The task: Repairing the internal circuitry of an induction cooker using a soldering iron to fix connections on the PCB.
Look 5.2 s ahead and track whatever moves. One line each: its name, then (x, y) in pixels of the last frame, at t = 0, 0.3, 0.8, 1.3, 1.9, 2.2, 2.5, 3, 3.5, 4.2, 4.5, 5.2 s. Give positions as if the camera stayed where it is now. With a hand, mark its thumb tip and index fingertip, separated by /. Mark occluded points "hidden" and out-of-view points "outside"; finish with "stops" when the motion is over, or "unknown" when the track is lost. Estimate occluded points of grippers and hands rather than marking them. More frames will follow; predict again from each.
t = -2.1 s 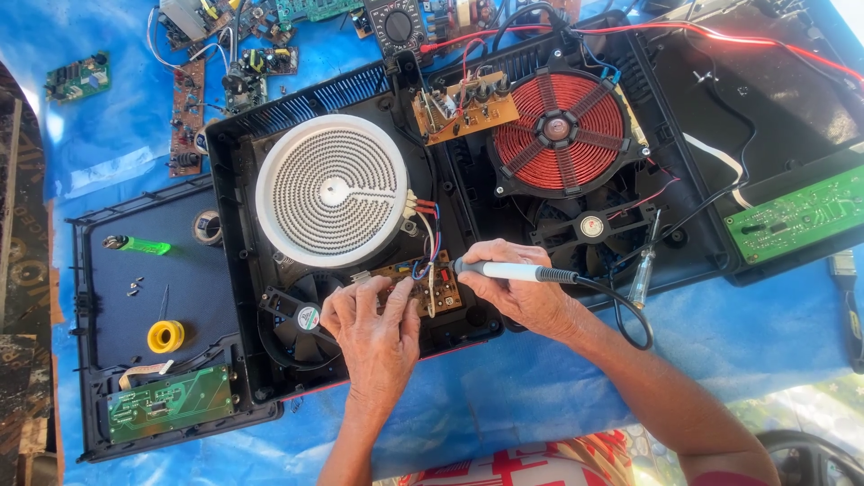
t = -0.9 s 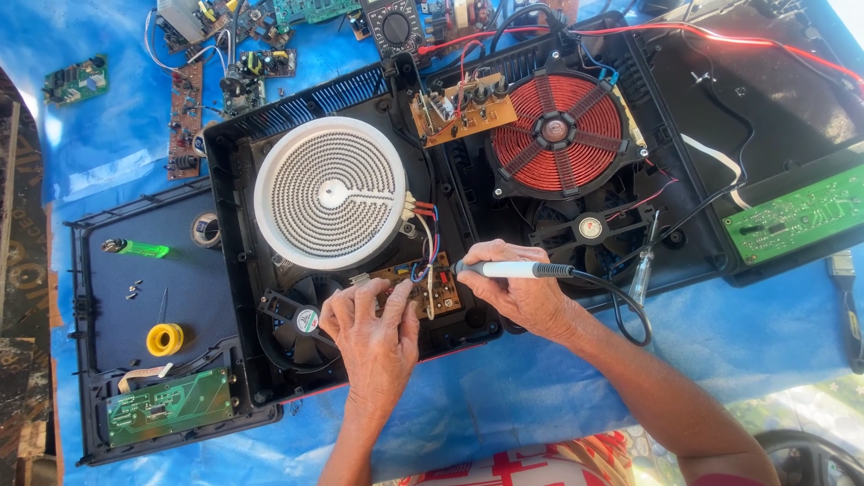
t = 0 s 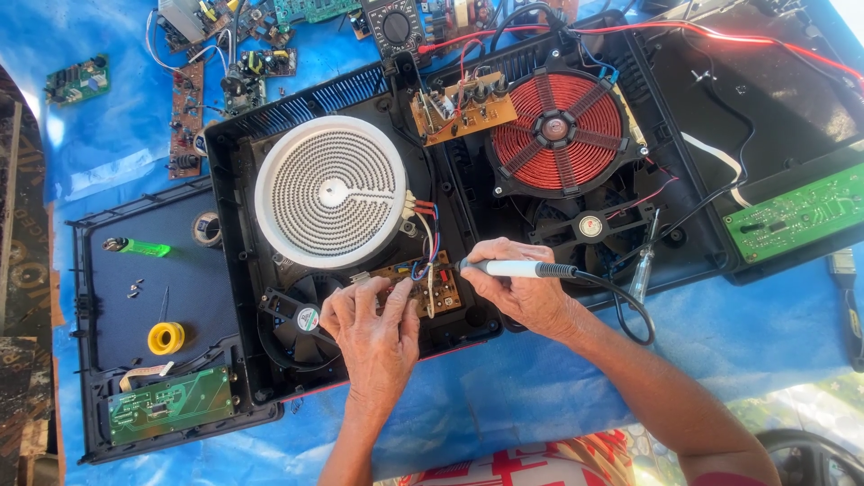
white and grey soldering iron: (509, 269) (509, 267) (512, 269) (518, 270) (513, 267) (514, 266) (513, 266) (513, 264) (511, 264) (550, 253) (526, 238) (556, 238)
right hand: (467, 274)/(471, 263) (466, 273)/(471, 262) (470, 270)/(474, 263) (473, 269)/(478, 259) (472, 269)/(475, 260) (473, 269)/(476, 260) (471, 268)/(475, 259) (471, 267)/(475, 256) (469, 266)/(474, 255) (499, 247)/(506, 234) (481, 241)/(484, 218) (510, 238)/(518, 213)

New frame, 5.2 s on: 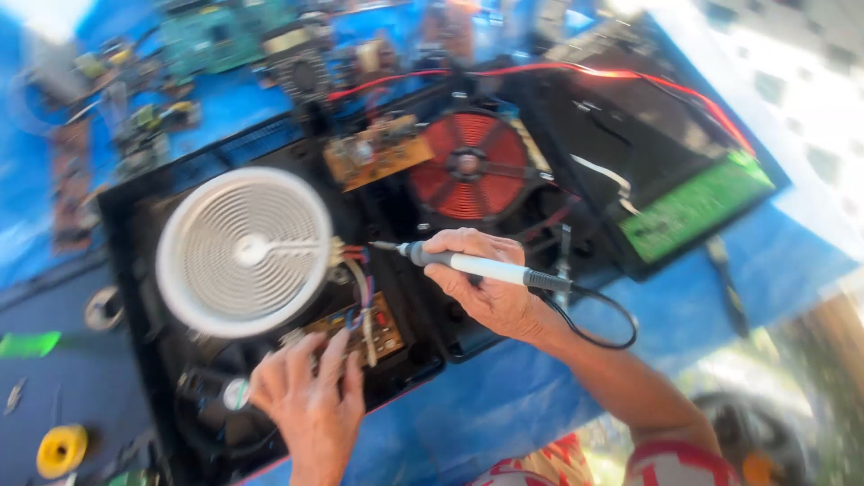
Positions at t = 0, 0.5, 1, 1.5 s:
white and grey soldering iron: (471, 265) (780, 155) (714, 162) (692, 155)
right hand: (430, 271)/(433, 247) (764, 145)/(758, 130) (720, 149)/(701, 143) (693, 147)/(687, 136)

